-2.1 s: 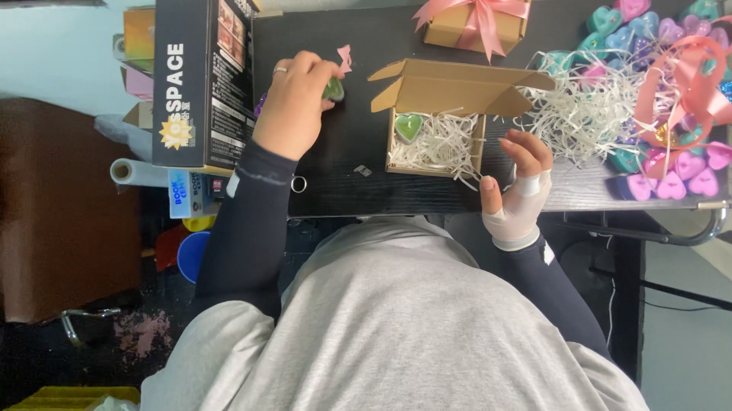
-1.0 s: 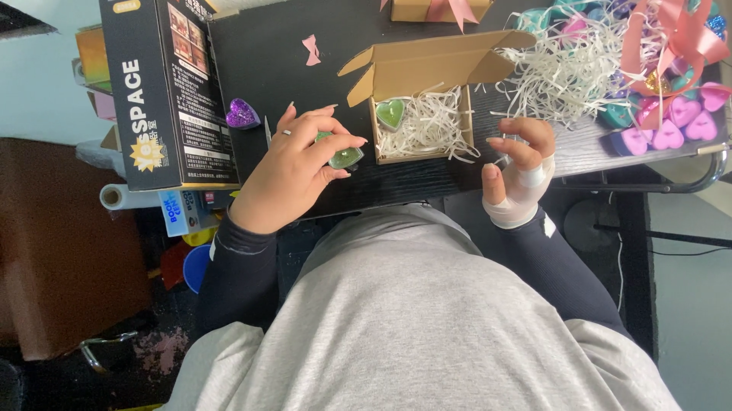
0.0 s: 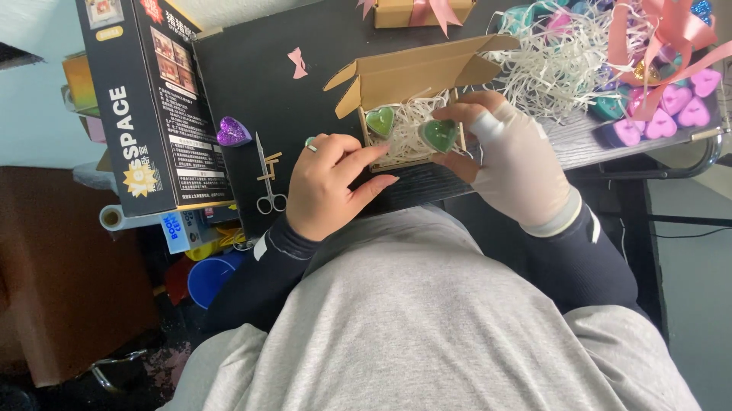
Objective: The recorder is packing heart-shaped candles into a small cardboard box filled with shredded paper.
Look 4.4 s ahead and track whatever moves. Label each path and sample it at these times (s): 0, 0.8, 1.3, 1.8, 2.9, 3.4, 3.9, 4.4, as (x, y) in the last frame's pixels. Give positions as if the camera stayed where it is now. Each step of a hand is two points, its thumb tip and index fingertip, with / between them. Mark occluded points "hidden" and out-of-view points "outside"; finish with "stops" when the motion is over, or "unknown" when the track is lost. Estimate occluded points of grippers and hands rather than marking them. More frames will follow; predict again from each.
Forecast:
green heart candle: (439, 135) (414, 115) (424, 124) stops
green heart candle: (317, 149) (317, 149) (317, 149) (317, 149) (423, 233) (448, 163) (433, 142) (464, 136)
left hand: (394, 179)/(384, 153) (401, 174)/(396, 175) (395, 171)/(388, 156) (352, 163)/(322, 114) (418, 252)/(375, 115) (396, 207)/(319, 107) (337, 181)/(278, 126) (352, 183)/(330, 139)
right hand: (432, 163)/(436, 116) (419, 131)/(428, 98) (426, 130)/(430, 95) (483, 119)/(487, 114) (436, 254)/(406, 211) (434, 198)/(440, 146) (428, 165)/(428, 116) (461, 158)/(469, 113)

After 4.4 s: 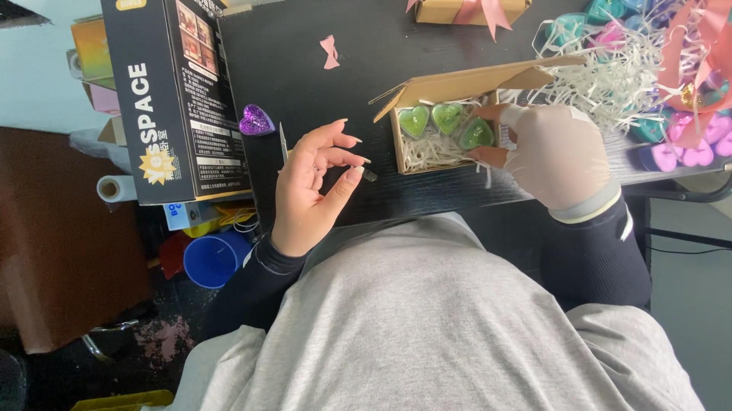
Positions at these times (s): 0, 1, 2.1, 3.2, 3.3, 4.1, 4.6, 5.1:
small cardboard box: (446, 126) (446, 126) (446, 126) (446, 126) (446, 126) (444, 119) (444, 116) (444, 102)
green heart candle: (447, 116) (447, 116) (447, 116) (447, 116) (447, 116) (447, 116) (447, 116) (453, 98)
green heart candle: (476, 135) (470, 134) (470, 134) (470, 134) (470, 134) (470, 134) (470, 134) (470, 116)
purple glitter heart candle: (255, 121) (251, 111) (434, 208) (438, 152) (439, 147) (428, 147) (426, 147) (426, 133)
left hand: (359, 172)/(341, 125) (270, 120)/(224, 78) (418, 189)/(429, 125) (391, 152)/(387, 130) (391, 151)/(386, 130) (413, 170)/(404, 161) (417, 176)/(358, 107) (420, 159)/(374, 68)
right hand: (470, 157)/(482, 112) (491, 132)/(496, 114) (436, 234)/(422, 179) (429, 175)/(435, 125) (435, 170)/(445, 124) (432, 171)/(448, 140) (485, 170)/(575, 85) (472, 160)/(538, 54)

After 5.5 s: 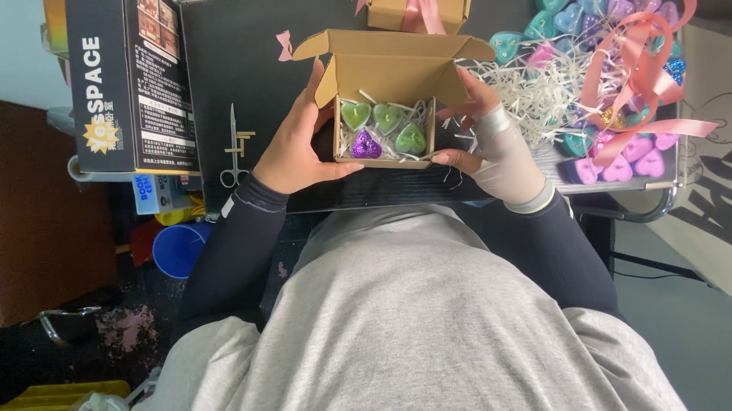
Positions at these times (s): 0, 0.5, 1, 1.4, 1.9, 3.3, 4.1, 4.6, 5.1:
small cardboard box: (385, 116) (395, 123) (394, 122) (392, 122) (387, 119) (388, 139) (380, 138) (376, 132) (379, 143)
green heart candle: (388, 116) (396, 122) (395, 121) (394, 118) (388, 113) hidden hidden (377, 125) (380, 145)
purple glitter heart candle: (366, 146) (375, 152) (373, 148) (372, 144) (367, 135) (368, 167) (364, 142) (366, 145) (366, 167)
left hand: (362, 167)/(321, 63) (366, 175)/(331, 67) (367, 172)/(337, 73) (368, 170)/(337, 81) (361, 161)/(337, 77) (363, 187)/(358, 111) (363, 180)/(350, 99) (367, 179)/(324, 90) (360, 200)/(309, 92)
right hand: (432, 164)/(461, 72) (422, 133)/(462, 72) (441, 164)/(456, 79) (406, 182)/(470, 78) (409, 170)/(449, 80) (403, 185)/(417, 103) (392, 173)/(442, 63) (394, 166)/(446, 59) (422, 128)/(417, 108)

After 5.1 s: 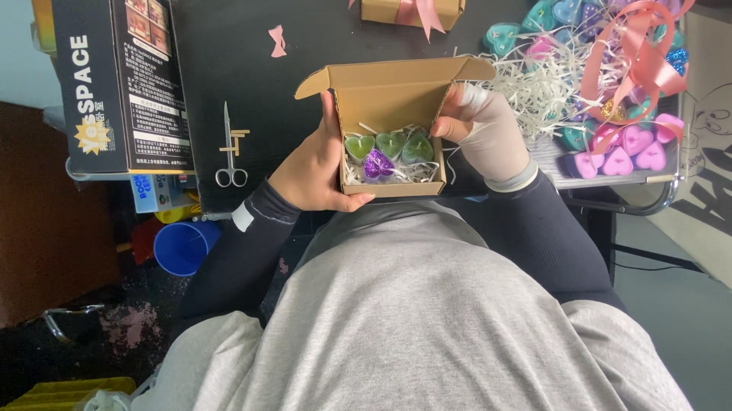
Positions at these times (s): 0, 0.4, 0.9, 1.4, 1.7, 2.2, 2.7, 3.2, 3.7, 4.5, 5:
small cardboard box: (391, 142) (387, 144) (391, 142) (384, 146) (378, 139) (388, 137) (391, 142) (399, 148) (392, 142) (408, 154) (402, 153)
green heart candle: (391, 144) (388, 145) (391, 138) (390, 130) (389, 124) hidden hidden hidden hidden hidden hidden
purple glitter heart candle: (377, 166) (372, 160) (377, 156) (368, 143) (362, 134) (369, 134) (377, 140) hidden hidden hidden hidden
left hand: (371, 199)/(320, 91) (362, 188)/(338, 85) (370, 180)/(336, 99) (363, 160)/(355, 111) (352, 142)/(348, 101) (340, 117)/(357, 100) (386, 181)/(356, 98) (389, 170)/(370, 128) (386, 161)/(355, 116) (395, 178)/(380, 133) (395, 179)/(370, 131)
right hand: (434, 126)/(427, 106) (437, 137)/(429, 119) (436, 138)/(426, 105) (430, 147)/(405, 120) (409, 200)/(402, 105) (405, 176)/(416, 91) (416, 179)/(443, 93) (455, 154)/(417, 110) (444, 186)/(487, 79) (436, 162)/(437, 143) (430, 183)/(446, 141)

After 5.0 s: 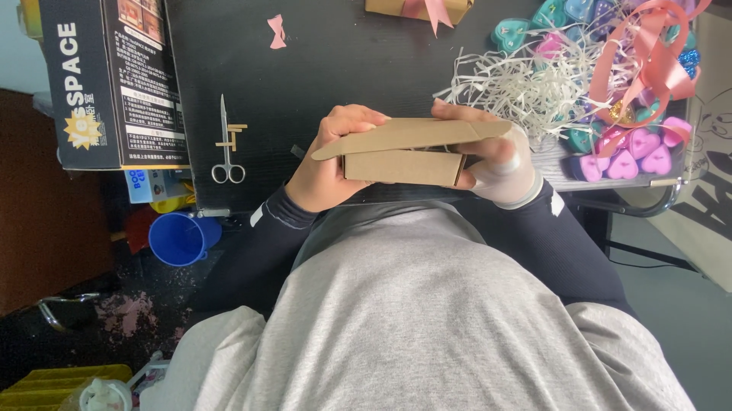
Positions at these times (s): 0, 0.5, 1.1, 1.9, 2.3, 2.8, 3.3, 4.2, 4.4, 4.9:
small cardboard box: (404, 153) (400, 155) (397, 147) (400, 149) (398, 145) (399, 142) (400, 149) (408, 113) stops
left hand: (396, 179)/(372, 131) (395, 184)/(371, 124) (386, 164)/(371, 117) (388, 169)/(373, 128) (392, 174)/(371, 124) (391, 167)/(375, 123) (379, 148)/(365, 140) (389, 150)/(338, 78) stops
right hand: (432, 183)/(449, 142) (425, 185)/(446, 120) (417, 172)/(439, 128) (418, 178)/(446, 141) (413, 175)/(441, 124) (415, 168)/(440, 122) (428, 158)/(452, 136) (432, 140)/(475, 80) (435, 137)/(470, 80) (437, 139)/(470, 73)

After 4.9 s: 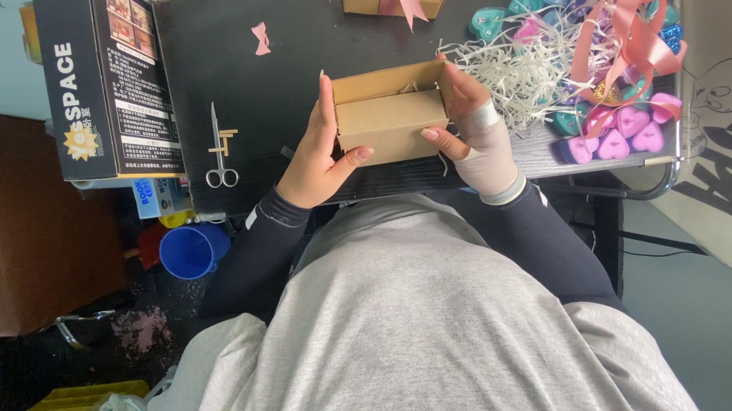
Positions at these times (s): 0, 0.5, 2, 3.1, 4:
small cardboard box: (390, 114) (388, 119) (431, 121) (433, 119) (436, 116)
left hand: (373, 152)/(321, 78) (377, 161)/(328, 83) (421, 184)/(432, 157) (403, 172)/(384, 151) (413, 173)/(395, 153)
right hand: (423, 136)/(449, 69) (423, 143)/(441, 74) (418, 194)/(463, 83) (401, 155)/(483, 65) (396, 147)/(479, 63)

